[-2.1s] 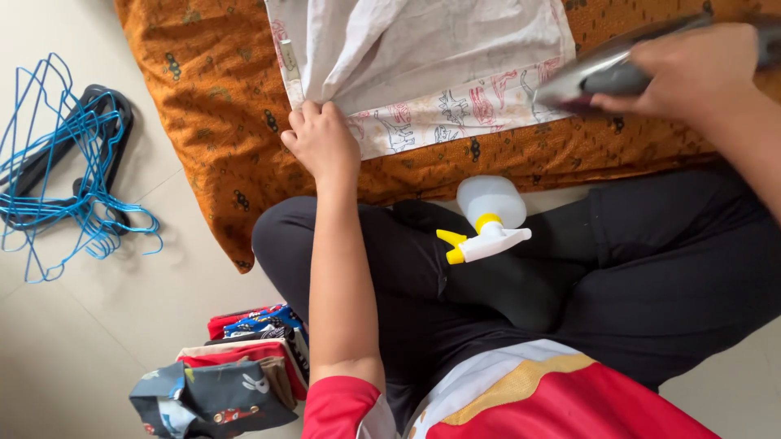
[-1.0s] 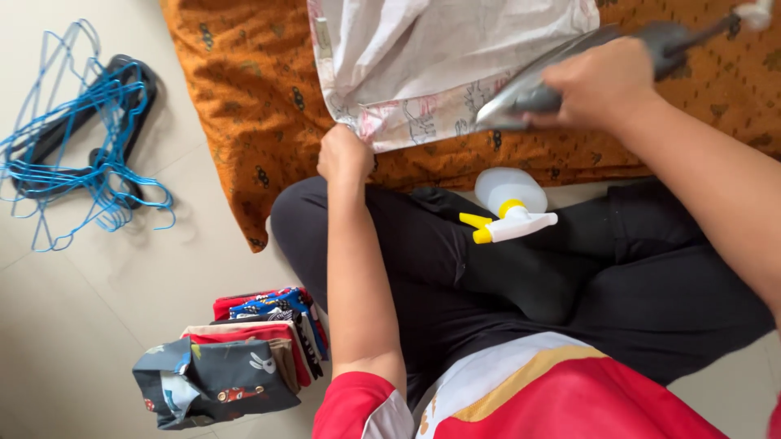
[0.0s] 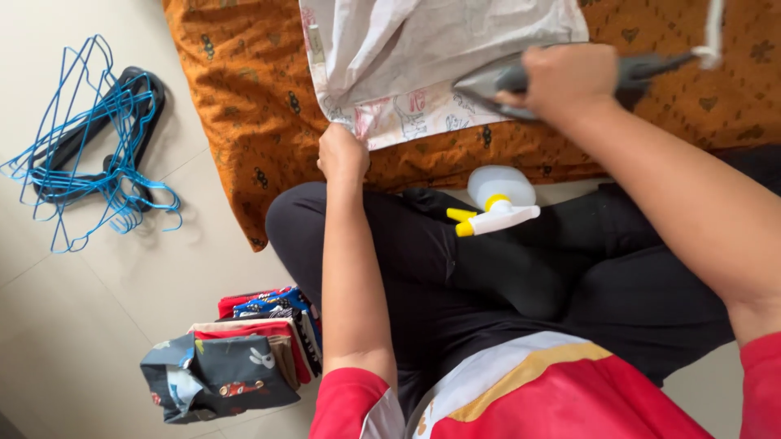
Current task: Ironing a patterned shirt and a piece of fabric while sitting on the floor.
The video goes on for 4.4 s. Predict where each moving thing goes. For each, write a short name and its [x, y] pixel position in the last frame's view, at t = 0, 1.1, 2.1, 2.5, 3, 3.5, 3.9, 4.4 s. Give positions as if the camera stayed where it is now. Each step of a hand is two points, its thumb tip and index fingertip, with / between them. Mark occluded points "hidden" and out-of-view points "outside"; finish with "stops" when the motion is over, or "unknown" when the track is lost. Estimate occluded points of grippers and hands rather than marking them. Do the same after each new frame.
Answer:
white patterned shirt: [433, 61] [454, 58] [476, 77] [475, 91] [490, 116] [488, 133] [589, 277] [482, 105]
grey electric iron: [549, 83] outside stops
left hand: [362, 137]/[350, 136] [417, 168]/[424, 166] [352, 134]/[349, 119] [368, 93]/[353, 79] [388, 110]/[355, 94] [337, 114]/[333, 116] [333, 350]/[323, 356] [334, 10]/outside
right hand: [497, 100]/[548, 80] [584, 152]/[572, 154] [561, 130]/[550, 135] [508, 89]/[502, 91] [519, 19]/[498, 3] [611, 103]/[608, 92] outside outside

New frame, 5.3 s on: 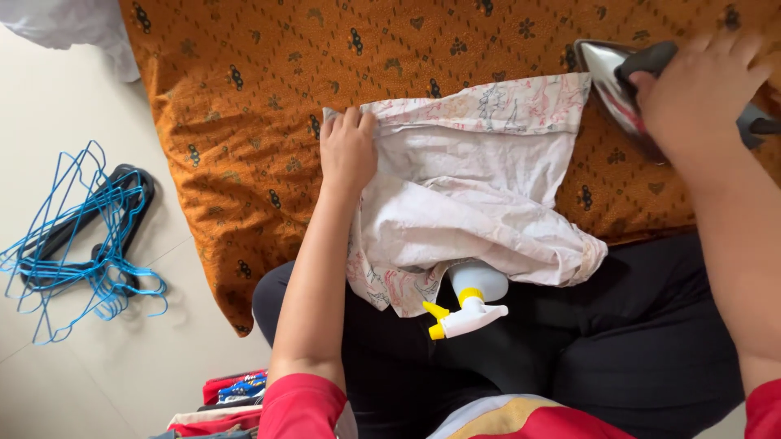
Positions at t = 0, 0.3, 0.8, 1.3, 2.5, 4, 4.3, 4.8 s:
white patterned shirt: [464, 195] [468, 198] [463, 207] [451, 198] [476, 194] [477, 209] stops
grey electric iron: [659, 98] [640, 67] [548, 103] [442, 97] [451, 92] [583, 104] [585, 101] [603, 100]
left hand: [366, 138]/[371, 118] [361, 143]/[365, 136] [350, 147]/[359, 140] [340, 150]/[343, 153] [357, 153]/[344, 145] [377, 168]/[382, 158] [372, 161]/[378, 154] [372, 153]/[370, 126]
right hand: [645, 71]/[714, 38] [622, 83]/[681, 70] [495, 128]/[529, 107] [403, 117]/[424, 97] [432, 118]/[463, 96] [546, 119]/[595, 97] [533, 119]/[576, 96] [530, 120]/[571, 100]

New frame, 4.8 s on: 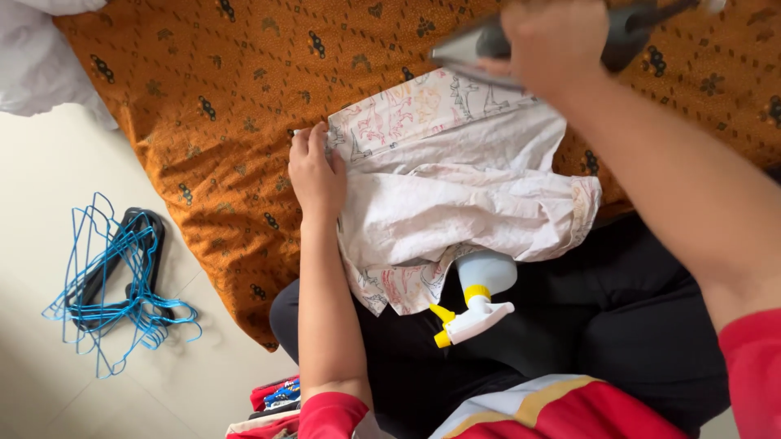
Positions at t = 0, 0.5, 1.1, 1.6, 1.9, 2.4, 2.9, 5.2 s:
white patterned shirt: [451, 189] [443, 185] [413, 193] [386, 145] [392, 140] [368, 117] [357, 88] [168, 182]
grey electric iron: [543, 43] [637, 37] [642, 15] stops
left hand: [330, 152]/[319, 125] [328, 158]/[317, 139] [267, 156]/[268, 156] [278, 148]/[276, 141] [355, 234]/[339, 202] [255, 122]/[254, 122] [332, 201]/[314, 210] [42, 235]/[46, 229]
right hand: [487, 76]/[527, 41] [577, 46]/[640, 19] [477, 51]/[447, 14] [484, 97]/[493, 77] [510, 244]/[493, 216] [464, 40]/[464, 29] [460, 115]/[505, 96] outside

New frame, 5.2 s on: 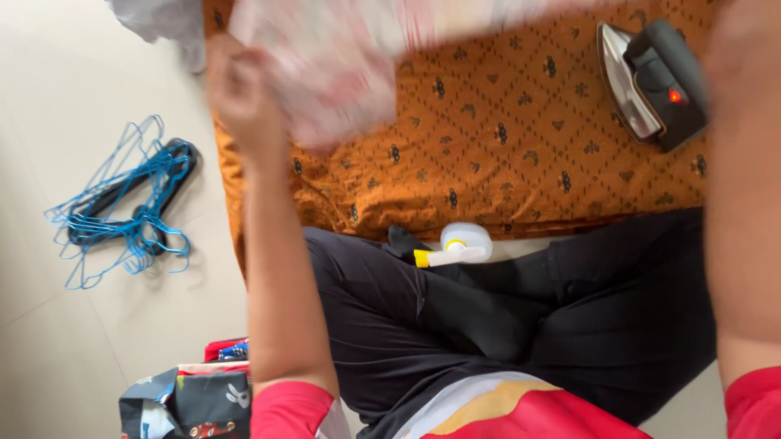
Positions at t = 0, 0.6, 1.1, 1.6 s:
white patterned shirt: [348, 55] [453, 138] [457, 149] [474, 146]
left hand: [249, 60]/[253, 57] [371, 202]/[375, 194] [367, 151]/[360, 161] [343, 146]/[337, 150]
right hand: [630, 11]/outside [568, 174]/[558, 172] [544, 79]/[549, 82] [530, 96]/[538, 92]

